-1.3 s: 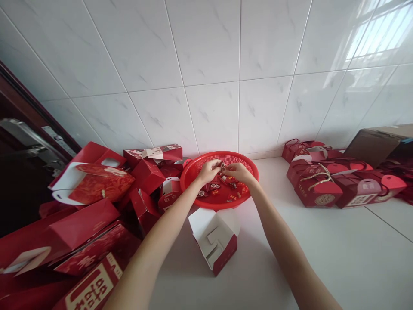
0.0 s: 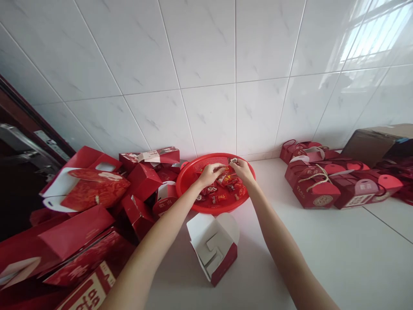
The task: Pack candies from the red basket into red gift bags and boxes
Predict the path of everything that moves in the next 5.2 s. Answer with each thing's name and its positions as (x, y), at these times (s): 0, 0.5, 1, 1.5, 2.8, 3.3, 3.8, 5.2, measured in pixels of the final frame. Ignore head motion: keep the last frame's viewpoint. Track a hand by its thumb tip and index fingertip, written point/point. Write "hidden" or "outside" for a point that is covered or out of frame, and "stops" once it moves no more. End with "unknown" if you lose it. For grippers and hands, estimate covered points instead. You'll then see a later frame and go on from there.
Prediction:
left hand: (226, 168)/(228, 168) (221, 165)/(224, 169) (212, 207)/(216, 197) (223, 176)/(224, 169) (215, 192)/(214, 187) (208, 185)/(208, 184) stops
right hand: (228, 162)/(230, 165) (221, 171)/(226, 168) (225, 168)/(228, 164) (225, 167)/(229, 168) (220, 173)/(225, 168) (225, 171)/(226, 167) stops

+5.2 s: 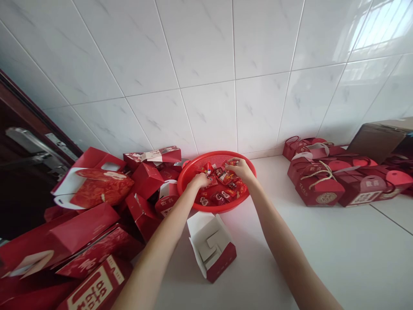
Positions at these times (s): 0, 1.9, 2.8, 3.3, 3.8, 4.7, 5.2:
handful of red wrapped candies: (232, 163) (236, 159) (236, 159) (236, 160) (232, 157) (203, 216) (195, 262)
red and white wrapped candies: hidden hidden hidden (221, 188) (209, 164) (163, 192) (177, 196)
left hand: (211, 183)/(209, 183) (215, 177)/(212, 177) (226, 191)/(229, 189) (223, 203)/(223, 196) (219, 164)/(217, 163) (175, 188)/(179, 182) (187, 191)/(191, 184)
right hand: (225, 168)/(227, 164) (230, 161)/(231, 158) (228, 161)/(231, 157) (226, 163)/(230, 159) (220, 159)/(225, 160) (201, 223)/(199, 223) (190, 222)/(205, 214)

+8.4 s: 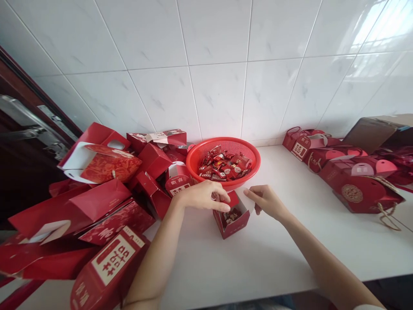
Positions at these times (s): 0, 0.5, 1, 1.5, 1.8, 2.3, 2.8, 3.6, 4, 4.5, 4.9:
small red gift box with white lining: (232, 215) (231, 214) (230, 214) (234, 216) (236, 216) (259, 208) (270, 190) (285, 143) stops
left hand: (230, 210)/(228, 206) (225, 222)/(228, 205) (225, 212)/(221, 207) (227, 206)/(230, 202) (229, 207)/(234, 205) (252, 218)/(259, 201) (260, 230)/(266, 220) (276, 253)/(285, 253) (274, 252)/(283, 252) (274, 245)/(281, 244) (270, 241)/(278, 242)
right hand: (242, 189)/(257, 202) (238, 207)/(235, 190) (238, 202)/(236, 193) (235, 214)/(234, 205) (237, 235)/(232, 203) (264, 211)/(253, 198) (271, 198)/(269, 186) (273, 160)/(275, 155) (272, 154)/(275, 148) (268, 154)/(271, 149) (261, 144)/(260, 140)

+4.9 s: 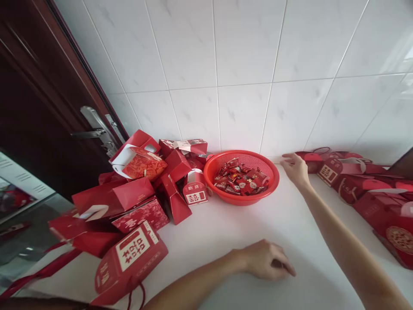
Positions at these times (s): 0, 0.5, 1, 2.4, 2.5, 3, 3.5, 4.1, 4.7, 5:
red double-happiness gift box with cord handles: (131, 260) (131, 260) (163, 259) (239, 235) (239, 233) (240, 231) (245, 232) stops
left hand: (284, 273)/(294, 277) (158, 239)/(160, 224) (158, 269)/(158, 235) (221, 234)/(233, 249) (226, 234)/(232, 250) (245, 257)/(243, 217) (236, 193)/(240, 192) (236, 187)/(245, 179) (229, 168)/(234, 167) (237, 184)/(243, 184)
right hand: (281, 161)/(280, 157) (250, 200)/(248, 203) (233, 229)/(228, 221) (232, 223)/(230, 222) (235, 221)/(237, 218) (252, 217)/(255, 213) (256, 174)/(254, 176) (253, 187)/(249, 184) (257, 163)/(261, 162) (255, 163)/(257, 163)

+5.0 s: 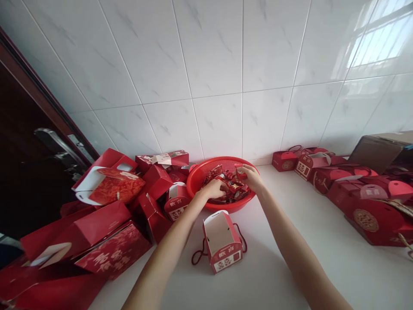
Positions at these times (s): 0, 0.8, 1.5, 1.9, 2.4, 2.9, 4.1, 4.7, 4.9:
red double-happiness gift box with cord handles: (222, 242) (222, 242) (222, 242) (222, 242) (222, 242) (222, 242) (222, 242) (220, 239) (226, 232)
red candy packets with white label: (241, 176) (241, 176) (234, 177) (234, 177) (254, 190) (251, 218) (242, 172) (238, 176) (238, 177)
dark red wrapped candy: hidden hidden (228, 216) (228, 216) (228, 216) (228, 216) (213, 194) hidden hidden
left hand: (223, 193)/(229, 191) (230, 185)/(227, 185) (232, 178)/(230, 175) (232, 178)/(229, 175) (231, 190)/(232, 188) (218, 215)/(227, 225) (212, 196)/(214, 191) (219, 213)/(225, 213) (217, 194)/(220, 195)
right hand: (236, 169)/(238, 169) (238, 169)/(239, 169) (228, 178)/(233, 174) (227, 178)/(231, 176) (251, 190)/(248, 187) (245, 230)/(248, 225) (233, 158)/(235, 166) (236, 158)/(233, 170) (235, 159)/(234, 171)

